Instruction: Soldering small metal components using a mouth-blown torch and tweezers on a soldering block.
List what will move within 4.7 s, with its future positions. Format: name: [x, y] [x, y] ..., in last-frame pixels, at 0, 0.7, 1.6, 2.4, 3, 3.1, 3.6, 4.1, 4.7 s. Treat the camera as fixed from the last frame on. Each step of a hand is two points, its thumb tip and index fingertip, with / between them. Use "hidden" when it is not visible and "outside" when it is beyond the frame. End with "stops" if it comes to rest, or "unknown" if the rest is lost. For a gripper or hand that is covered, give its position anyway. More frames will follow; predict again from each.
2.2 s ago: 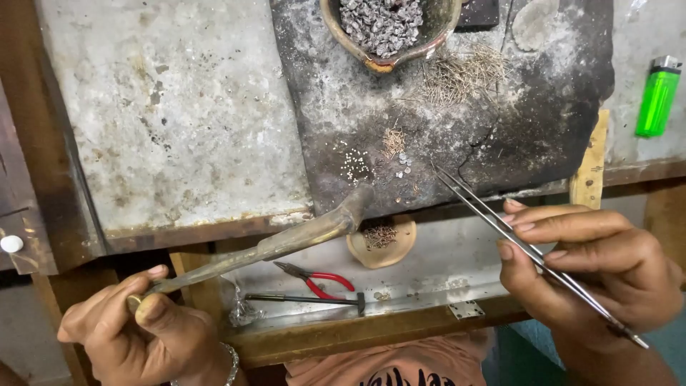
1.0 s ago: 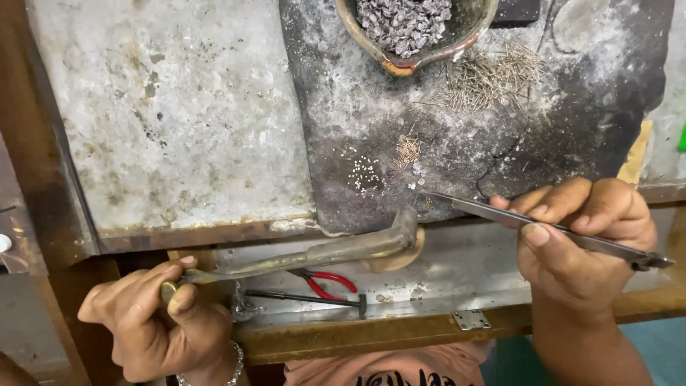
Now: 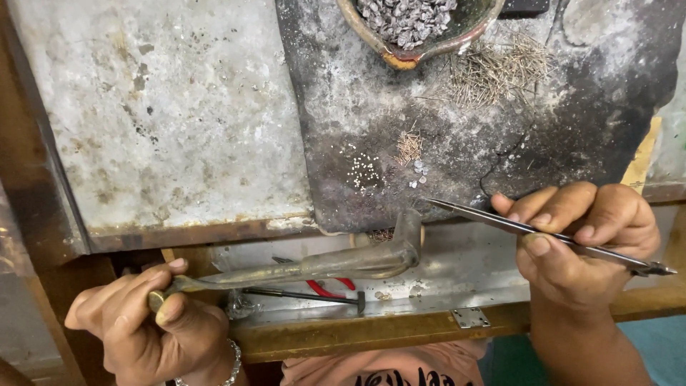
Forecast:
brass soldering torch: [303, 269] [302, 275] [303, 275] [304, 273] [303, 270] [303, 270] [295, 269] [284, 266] [270, 264]
long steel tweezers: [550, 236] [546, 236] [547, 237] [547, 236] [546, 235] [546, 235] [548, 236] [548, 241] [553, 288]
left hand: [169, 300]/[164, 280] [162, 305]/[160, 280] [163, 300]/[163, 278] [167, 299]/[163, 277] [167, 301]/[164, 276] [168, 299]/[166, 276] [158, 297]/[156, 275] [152, 300]/[152, 278] [144, 311]/[141, 288]
right hand: [536, 238]/[584, 236] [533, 238]/[577, 234] [534, 237]/[582, 233] [533, 238]/[579, 233] [533, 238]/[581, 235] [533, 239]/[581, 235] [535, 239]/[583, 235] [540, 249]/[586, 242] [539, 296]/[589, 283]

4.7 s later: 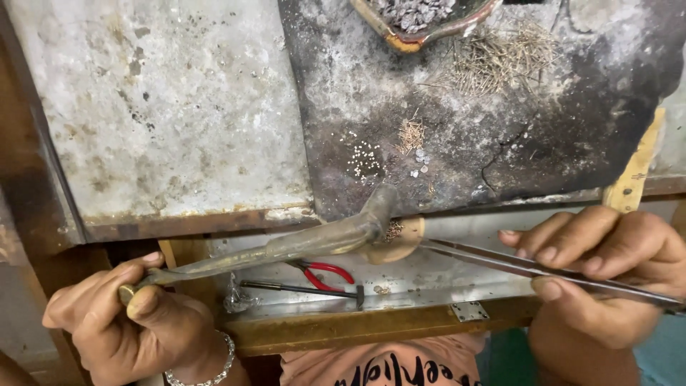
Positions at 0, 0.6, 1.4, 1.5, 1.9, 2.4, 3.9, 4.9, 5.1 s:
brass soldering torch: [270, 251] [269, 243] [270, 243] [273, 243] [297, 243] [309, 244] [310, 255] stops
long steel tweezers: [557, 277] [607, 175] [604, 183] [601, 201] [582, 213] [566, 219] [553, 233] stops
left hand: [141, 295]/[139, 273] [147, 297]/[146, 275] [142, 291]/[141, 267] [146, 290]/[143, 269] [168, 276]/[163, 261] [179, 275]/[175, 256] [179, 285]/[173, 262] [179, 280]/[174, 259] [181, 281]/[180, 257]
right hand: [543, 285]/[595, 270] [595, 171]/[652, 176] [601, 180]/[667, 184] [596, 196]/[666, 192] [566, 214]/[635, 212] [546, 219]/[611, 211] [538, 232]/[602, 230] stops

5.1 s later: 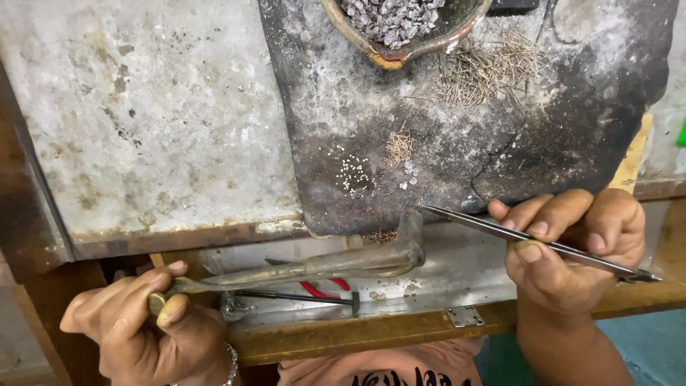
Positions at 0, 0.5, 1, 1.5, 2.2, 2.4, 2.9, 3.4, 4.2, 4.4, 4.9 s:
brass soldering torch: [301, 271] [302, 271] [297, 270] [285, 265] [253, 248] [251, 248] [257, 251] [254, 257] [266, 258] [262, 256] [260, 258]
long steel tweezers: [540, 243] [541, 243] [539, 243] [542, 242] [543, 281] [540, 253] [538, 241] [506, 260] [504, 268] [507, 266] [522, 252]
left hand: [169, 306]/[169, 278] [167, 305]/[163, 278] [162, 310]/[155, 280] [153, 303]/[148, 281] [128, 311]/[126, 294] [124, 315]/[127, 295] [128, 311]/[128, 291] [119, 313]/[119, 296] [131, 308]/[133, 292] stops
right hand: [528, 243]/[589, 240] [526, 241]/[589, 240] [528, 242]/[592, 239] [530, 240]/[592, 239] [528, 286]/[589, 283] [524, 262]/[588, 265] [520, 248]/[586, 248] [494, 264]/[554, 266] [488, 273]/[547, 275] [496, 271]/[553, 272] [514, 254]/[569, 261]

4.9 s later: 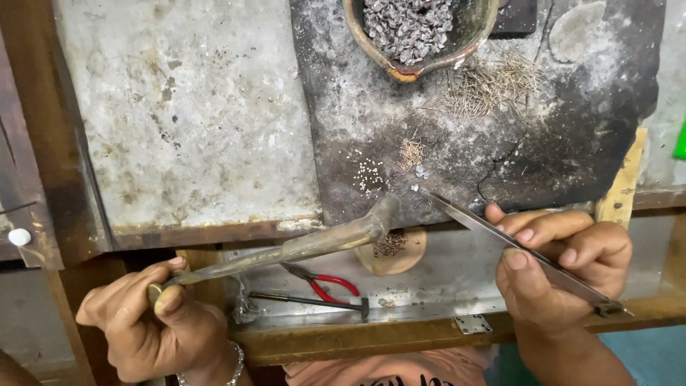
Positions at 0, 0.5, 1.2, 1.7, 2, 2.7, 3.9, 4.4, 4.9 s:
brass soldering torch: [281, 252] [286, 249] [300, 253] [304, 249] [296, 249] [304, 250] [283, 247] stops
long steel tweezers: [525, 252] [522, 250] [533, 255] [532, 255] [530, 253] [532, 253] [567, 258] [557, 283] [558, 246]
left hand: [167, 288]/[165, 274] [171, 285]/[168, 275] [181, 286]/[177, 274] [186, 281]/[181, 270] [174, 283]/[173, 274] [185, 284]/[178, 270] [167, 284]/[165, 276] stops
right hand: [518, 253]/[570, 260] [511, 252]/[569, 260] [519, 259]/[576, 253] [516, 255]/[573, 254] [515, 254]/[573, 254] [514, 254]/[574, 253] [550, 255]/[611, 254] [536, 288]/[597, 304] [551, 248]/[582, 243]

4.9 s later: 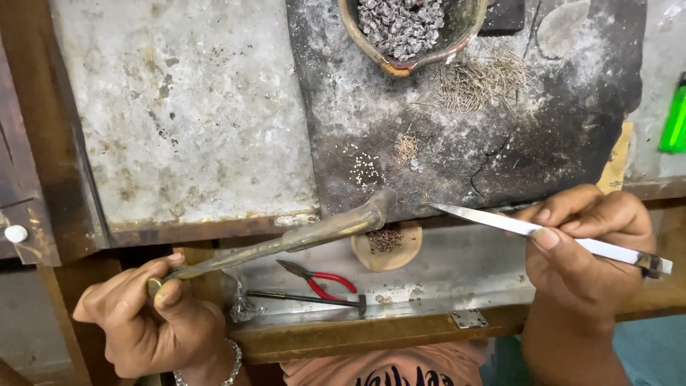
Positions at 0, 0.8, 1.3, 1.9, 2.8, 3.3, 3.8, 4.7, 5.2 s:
brass soldering torch: [281, 241] [283, 241] [293, 245] [302, 249] [296, 244] [304, 244] [295, 245] [249, 235] [245, 242]
long steel tweezers: [550, 235] [557, 245] [524, 242] [522, 245] [517, 246] [519, 247] [517, 246] [531, 253] [540, 258]
left hand: [166, 280]/[165, 274] [168, 281]/[165, 271] [171, 275]/[170, 268] [185, 277]/[181, 265] [179, 277]/[174, 266] [184, 277]/[177, 264] [174, 273]/[172, 265] [130, 290]/[131, 278] [123, 298]/[128, 284]
right hand: [543, 237]/[573, 231] [535, 248]/[576, 247] [512, 249]/[545, 253] [508, 253]/[544, 255] [504, 255]/[540, 256] stops

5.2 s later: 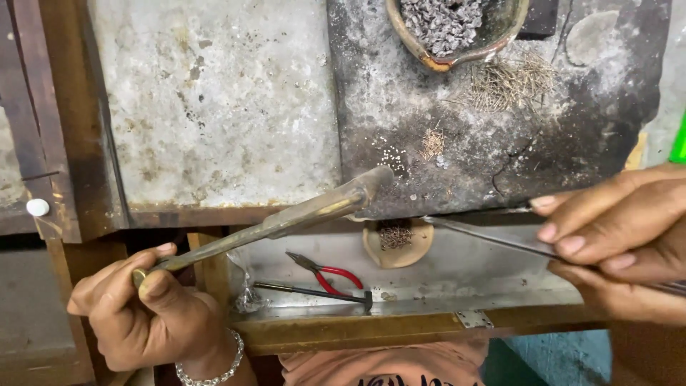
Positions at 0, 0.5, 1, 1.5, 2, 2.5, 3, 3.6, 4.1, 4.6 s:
brass soldering torch: [268, 226] [299, 231] [310, 231] [322, 233] [317, 233] [324, 233] [325, 233] [325, 234] [314, 234] [307, 231]
long steel tweezers: [563, 255] [535, 241] [543, 242] [528, 248] stops
left hand: [150, 273]/[150, 261] [186, 263]/[179, 253] [201, 256]/[190, 251] [212, 253]/[201, 243] [206, 254]/[196, 248] [215, 254]/[203, 245] [215, 252]/[205, 245] [215, 254]/[204, 243] [204, 253]/[196, 248] [200, 252]/[190, 246]
right hand: [574, 271]/[576, 250] [519, 244]/[549, 252] [525, 246]/[554, 254] [514, 255]/[544, 257] [516, 257]/[546, 260] stops

